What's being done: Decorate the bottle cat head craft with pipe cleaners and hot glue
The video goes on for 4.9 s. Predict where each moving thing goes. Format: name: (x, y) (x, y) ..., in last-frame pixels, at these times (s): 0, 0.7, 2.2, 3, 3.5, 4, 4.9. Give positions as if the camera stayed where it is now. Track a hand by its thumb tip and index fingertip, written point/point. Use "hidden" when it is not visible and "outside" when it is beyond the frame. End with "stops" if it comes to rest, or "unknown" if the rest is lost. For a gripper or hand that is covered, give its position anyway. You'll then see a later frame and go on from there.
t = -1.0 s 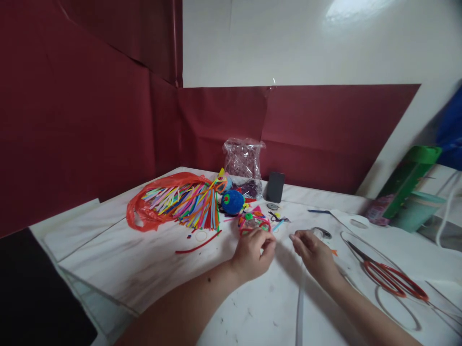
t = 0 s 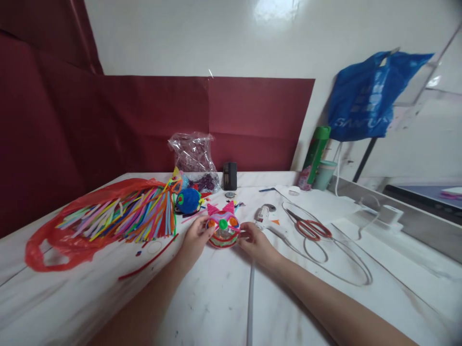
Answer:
bottle cat head craft with pink ears: (223, 229) (222, 230) (229, 230) (217, 223) stops
white hot glue gun: (264, 215) (264, 215) (264, 215) (264, 216) (276, 204) (254, 236) (252, 239)
left hand: (216, 227)/(212, 218) (220, 233)/(211, 218) (228, 247)/(214, 217) (222, 236)/(204, 214) stops
right hand: (235, 239)/(237, 232) (237, 241)/(237, 229) (236, 238)/(237, 227) (273, 230)/(271, 227) (275, 216)/(271, 212) (257, 246)/(254, 251) (256, 250)/(255, 254)

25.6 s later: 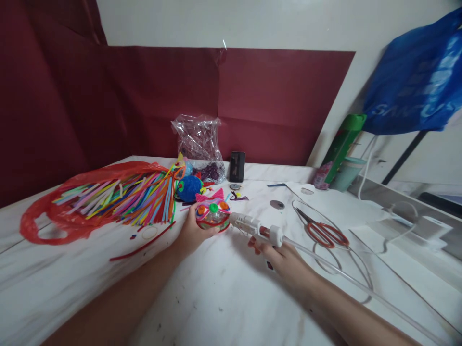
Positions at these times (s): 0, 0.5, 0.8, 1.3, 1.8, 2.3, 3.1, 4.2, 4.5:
white hot glue gun: (256, 228) (253, 230) (256, 229) (251, 234) (253, 233) (254, 231) (252, 233) (254, 230) (263, 218)
right hand: (258, 242)/(251, 249) (255, 246)/(247, 249) (259, 244)/(251, 249) (255, 248)/(250, 253) (255, 249)/(250, 253) (255, 248)/(250, 252) (254, 249)/(249, 253) (255, 246)/(249, 252) (263, 229)/(256, 236)

